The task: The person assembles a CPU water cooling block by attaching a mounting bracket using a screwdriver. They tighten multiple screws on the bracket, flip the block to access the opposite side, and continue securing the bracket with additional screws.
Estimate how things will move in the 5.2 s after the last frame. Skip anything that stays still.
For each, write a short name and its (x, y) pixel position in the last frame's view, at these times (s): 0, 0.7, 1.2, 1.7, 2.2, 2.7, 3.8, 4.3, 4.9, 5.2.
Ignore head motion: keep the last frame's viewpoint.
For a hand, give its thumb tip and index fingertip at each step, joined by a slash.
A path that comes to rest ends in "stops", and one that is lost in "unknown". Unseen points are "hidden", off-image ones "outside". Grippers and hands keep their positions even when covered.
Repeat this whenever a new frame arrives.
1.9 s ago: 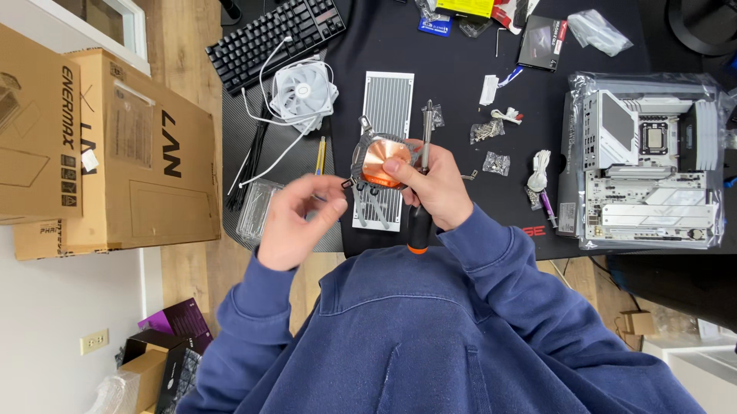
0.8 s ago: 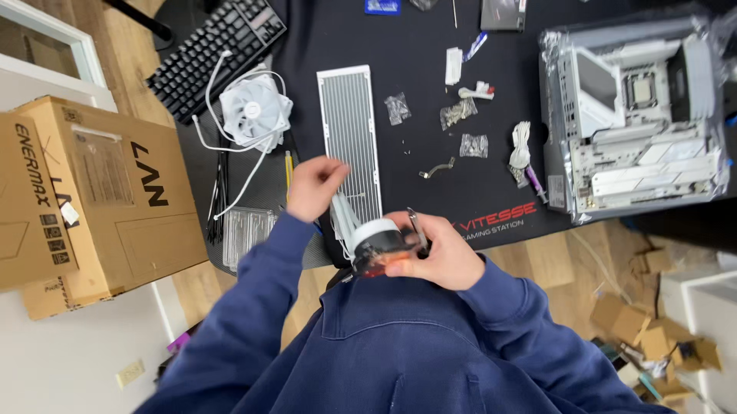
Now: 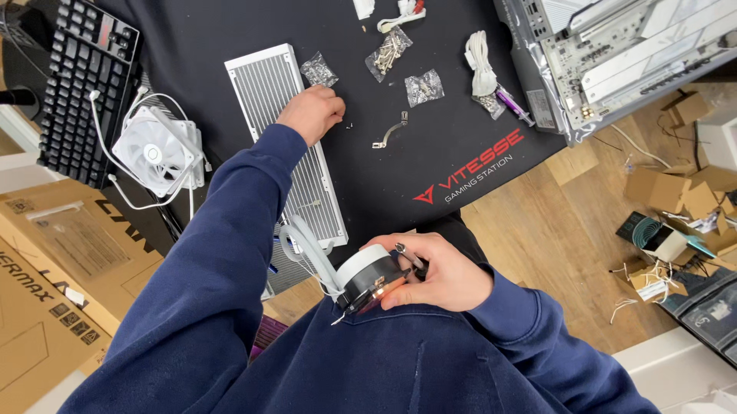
CPU cooler pump block with copper plate: (370, 279) (320, 326) (298, 350) (295, 348) (288, 352) (290, 340) (304, 270) (299, 272) (271, 326) (271, 322)
black and orange screwdriver: (413, 262) (358, 294) (330, 320) (323, 324) (316, 328) (319, 315) (372, 266) (375, 257) (427, 299) (440, 311)
left hand: (340, 119)/(335, 116) (290, 339)/(296, 343) (272, 386)/(273, 392) (258, 391)/(271, 396) (254, 378)/(258, 389) (255, 374)/(261, 386) (327, 307)/(232, 254) (315, 311)/(246, 275) (306, 341)/(237, 298) (309, 333)/(229, 299)
right hand: (377, 310)/(362, 251) (319, 347)/(322, 305) (291, 378)/(308, 334) (291, 376)/(300, 338) (277, 380)/(287, 337) (281, 365)/(293, 321) (316, 270)/(322, 251) (328, 259)/(322, 234) (403, 290)/(399, 275) (409, 355)/(411, 325)

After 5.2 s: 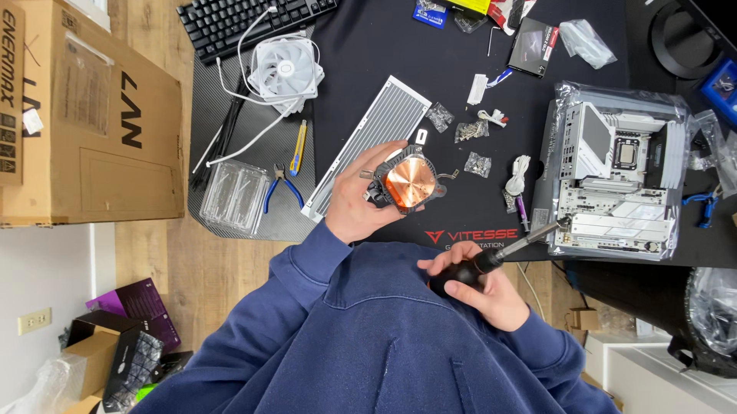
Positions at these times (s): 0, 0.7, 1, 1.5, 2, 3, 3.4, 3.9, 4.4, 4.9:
CPU cooler pump block with copper plate: (409, 182) (413, 197) (414, 199) (420, 199) (423, 200) (426, 195) (426, 196) (425, 192) (432, 194) (432, 190)
black and orange screwdriver: (489, 260) (584, 188) (540, 208) (515, 211) (511, 207) (500, 207) (498, 205) (529, 201) (558, 195) (557, 188)
left hand: (424, 207)/(403, 147) (411, 215)/(389, 143) (415, 218)/(397, 155) (417, 217)/(409, 164) (417, 215)/(412, 163) (414, 213)/(418, 160) (414, 212)/(419, 160) (417, 210)/(414, 155) (419, 210)/(427, 167) (419, 209)/(426, 165)
right hand: (442, 287)/(453, 268) (622, 243)/(614, 182) (607, 253)/(587, 190) (576, 243)/(549, 195) (572, 239)/(542, 191) (566, 236)/(528, 192) (563, 235)/(524, 188) (587, 234)/(558, 180) (596, 230)/(586, 178) (597, 223)/(587, 171)

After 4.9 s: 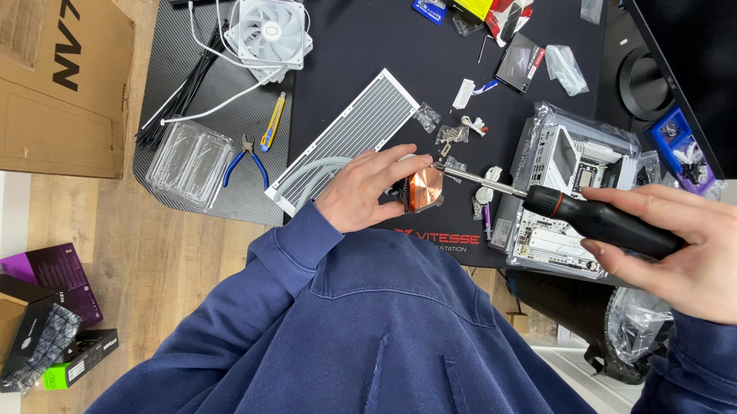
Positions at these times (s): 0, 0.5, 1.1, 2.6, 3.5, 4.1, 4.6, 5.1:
black and orange screwdriver: (553, 204) (551, 201) (548, 200) (552, 190) (545, 191) (546, 191) (551, 198) (528, 204)
left hand: (404, 206)/(423, 161) (404, 204)/(426, 157) (406, 201)/(430, 156) (402, 202)/(432, 145) (400, 201)/(433, 145) (400, 203)/(432, 141) (404, 203)/(424, 134) (406, 198)/(427, 141)
right hand: (586, 243)/(584, 191) (581, 240)/(582, 188) (580, 239)/(580, 187) (576, 227)/(579, 180) (567, 226)/(571, 183) (570, 226)/(573, 183) (576, 230)/(581, 187) (563, 241)/(562, 192)

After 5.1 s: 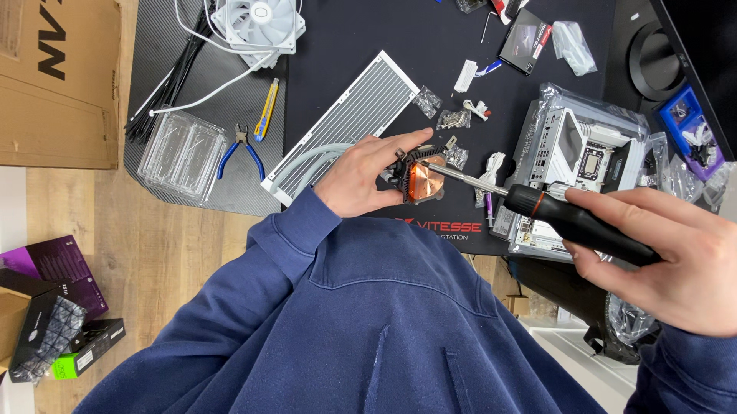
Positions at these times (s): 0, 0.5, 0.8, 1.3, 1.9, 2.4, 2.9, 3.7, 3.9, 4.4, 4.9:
black and orange screwdriver: (534, 204) (524, 202) (519, 202) (507, 209) (495, 198) (501, 190) (503, 182) (491, 179) (500, 179) (492, 177) (491, 182)
right hand: (571, 242)/(571, 191) (562, 237)/(560, 189) (558, 240)/(555, 191) (551, 247)/(540, 204) (554, 215)/(511, 201) (542, 221)/(527, 186) (538, 206)/(536, 190) (536, 195)/(516, 168) (532, 194)/(520, 189) (524, 211)/(519, 176) (521, 213)/(515, 170)

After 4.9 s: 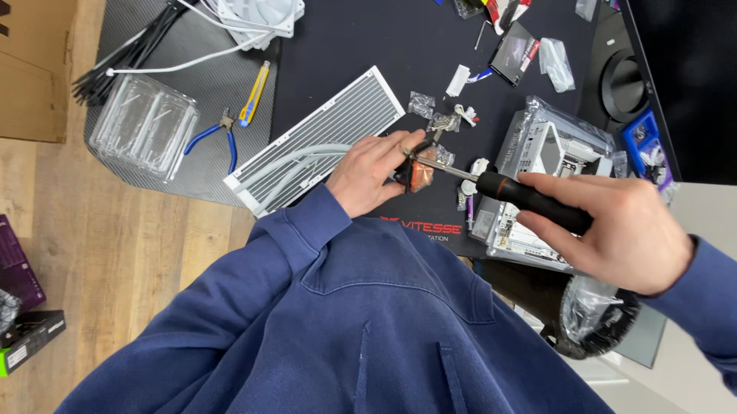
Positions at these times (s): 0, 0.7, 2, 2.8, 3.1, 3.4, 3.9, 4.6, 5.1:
CPU cooler pump block with copper plate: (418, 168) (410, 166) (347, 154) (349, 177) (378, 164) (365, 175) (374, 164) (362, 175) (373, 180)
black and orange screwdriver: (501, 189) (488, 185) (480, 190) (453, 184) (429, 195) (412, 202) (410, 194) (410, 194) hidden
left hand: (401, 186)/(420, 132) (394, 185)/(409, 134) (376, 177)/(331, 115) (390, 184)/(307, 146) (410, 182)/(352, 131) (393, 182)/(343, 124) (406, 165)/(349, 107) (394, 195)/(343, 132) (396, 187)/(358, 136)
right hand: (525, 220)/(522, 178) (512, 215)/(503, 184) (465, 211)/(472, 199) (437, 206)/(451, 193) (422, 221)/(434, 201) (409, 225)/(417, 205) (414, 180)/(417, 166) (383, 136)/(384, 137) (374, 170)/(374, 156)

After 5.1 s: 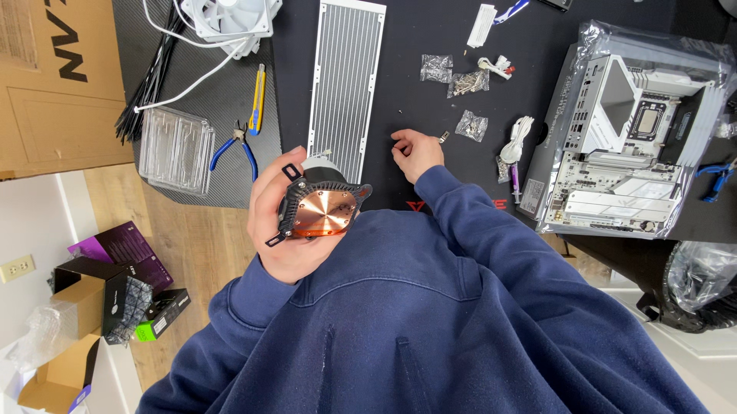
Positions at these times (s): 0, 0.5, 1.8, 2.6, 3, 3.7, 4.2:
CPU cooler pump block with copper plate: (322, 210) (319, 216) (321, 216) (320, 207) (320, 205) (319, 195) (317, 188)
curved metal mounting bracket: (439, 139) (439, 139) (439, 139) (439, 139) (439, 139) (439, 139) (425, 134)
left hand: (353, 211)/(298, 167) (347, 222)/(295, 176) (351, 219)/(301, 176) (349, 212)/(300, 166) (348, 210)/(299, 164) (348, 200)/(298, 153) (348, 193)/(298, 147)
right hand: (397, 152)/(394, 137) (395, 155)/(395, 140) (392, 153)/(399, 149) (395, 155)/(400, 148) (392, 150)/(400, 148) (394, 155)/(400, 151) (431, 146)/(433, 135)

